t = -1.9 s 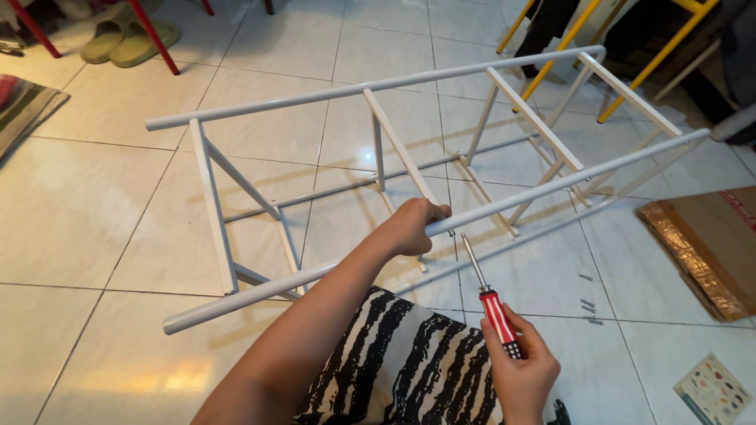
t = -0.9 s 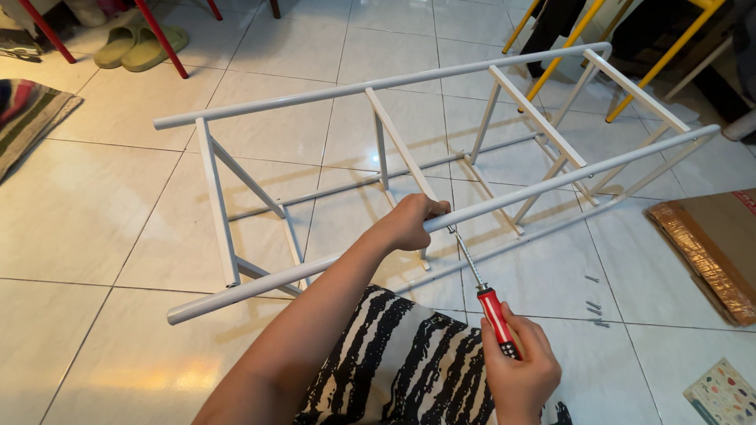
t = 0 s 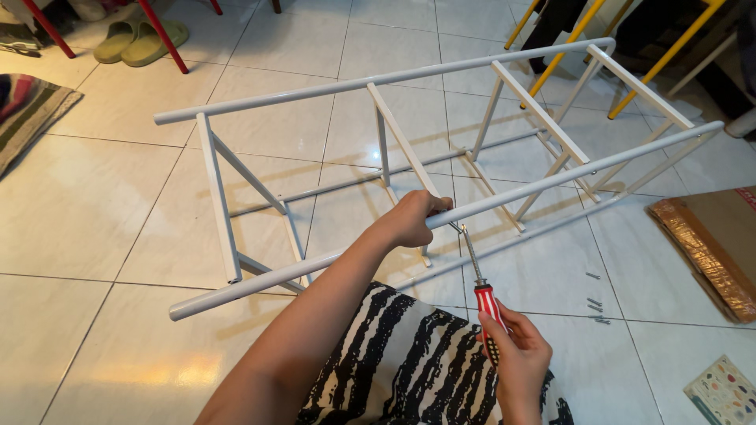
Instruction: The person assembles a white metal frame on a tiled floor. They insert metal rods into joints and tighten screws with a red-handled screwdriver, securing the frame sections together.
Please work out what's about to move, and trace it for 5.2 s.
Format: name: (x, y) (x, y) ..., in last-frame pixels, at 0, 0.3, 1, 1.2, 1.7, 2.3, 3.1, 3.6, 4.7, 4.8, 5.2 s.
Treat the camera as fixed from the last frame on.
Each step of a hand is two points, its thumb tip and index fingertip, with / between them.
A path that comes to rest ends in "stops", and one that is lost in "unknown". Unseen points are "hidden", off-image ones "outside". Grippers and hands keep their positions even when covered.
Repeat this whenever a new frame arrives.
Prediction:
red-handled screwdriver: (484, 295) (474, 285) (494, 225) (500, 221) (500, 218) (504, 223) (507, 231) stops
left hand: (421, 230)/(449, 216) (421, 230)/(448, 216) (427, 231)/(449, 215) (431, 234)/(451, 211) (442, 238)/(458, 205) (434, 242)/(447, 198) (442, 240)/(445, 223) stops
right hand: (483, 316)/(492, 303) (475, 300)/(476, 291) (453, 235)/(468, 234) (455, 230)/(475, 229) (455, 227)/(477, 225) (456, 232)/(479, 229) (457, 236)/(479, 236) (458, 237)/(478, 237) (467, 239)/(474, 232) stops

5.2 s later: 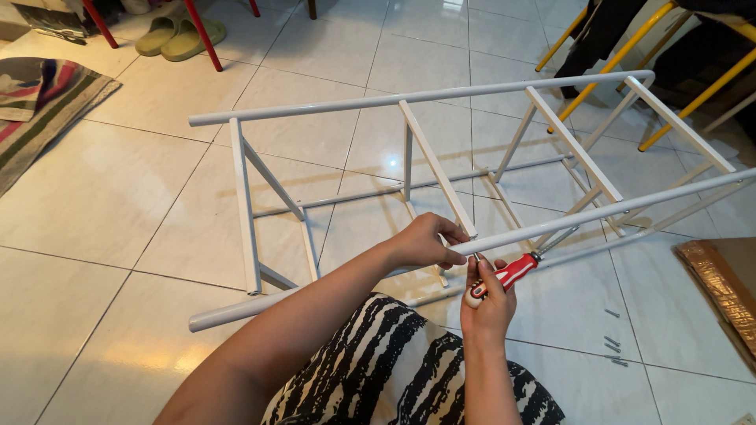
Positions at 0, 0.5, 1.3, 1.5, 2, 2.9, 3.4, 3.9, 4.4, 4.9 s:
red-handled screwdriver: (524, 263) (526, 261) (517, 262) (518, 262) (521, 265) (522, 262) (524, 306) (513, 339) (509, 327) (511, 321)
left hand: (461, 261)/(465, 244) (465, 252)/(467, 241) (468, 223)/(468, 221) (467, 224)/(468, 220) (466, 224)/(463, 225) (446, 261)/(444, 227) (446, 258)/(447, 226) (453, 253)/(456, 222) stops
right hand: (486, 264)/(496, 262) (486, 263)/(501, 261) (485, 263)/(492, 264) (485, 263)/(491, 265) (485, 265)/(494, 268) (482, 260)/(493, 262) (519, 321)/(516, 314) (511, 360)/(533, 351) (507, 346)/(529, 336) (510, 343)/(526, 336)

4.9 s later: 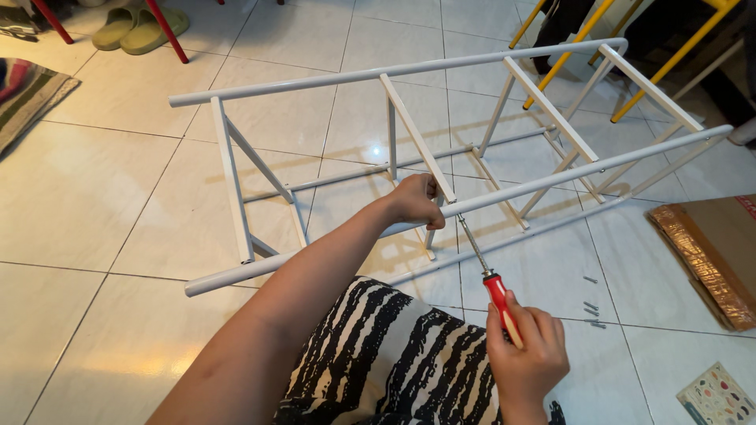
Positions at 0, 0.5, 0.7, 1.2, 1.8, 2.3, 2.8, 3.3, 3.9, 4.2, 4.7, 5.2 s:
red-handled screwdriver: (495, 287) (497, 286) (497, 284) (487, 289) (497, 282) (503, 279) (493, 284) (497, 273) (509, 271) (501, 277) (516, 270) (509, 280)
right hand: (496, 308)/(510, 300) (507, 327)/(516, 299) (499, 319)/(519, 301) (517, 305)/(497, 307) (532, 306)/(529, 300) (524, 324)/(544, 310) (502, 322)/(529, 307) (542, 302)/(518, 304) (529, 306)/(543, 293) (531, 303)/(530, 301) (570, 301)/(544, 316) (515, 319)/(541, 304)

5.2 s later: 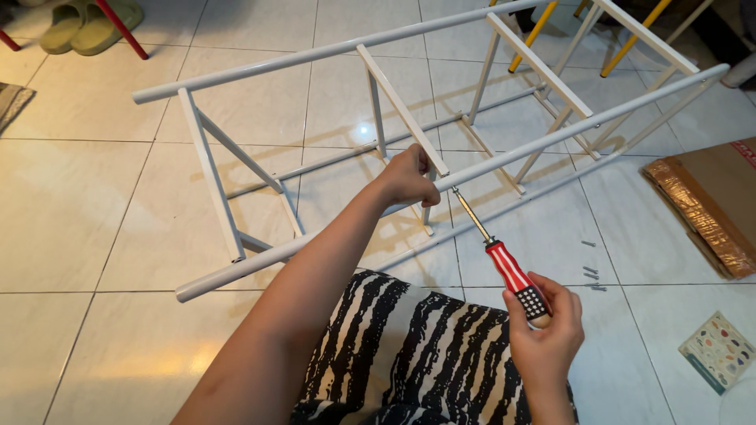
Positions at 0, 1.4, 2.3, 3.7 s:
left hand: (431, 199)/(426, 166) (430, 199)/(425, 164) (432, 201)/(427, 161) (421, 192)/(424, 133)
right hand: (508, 292)/(534, 274) (530, 279)/(530, 275) (508, 300)/(535, 277) (508, 279)/(513, 276)

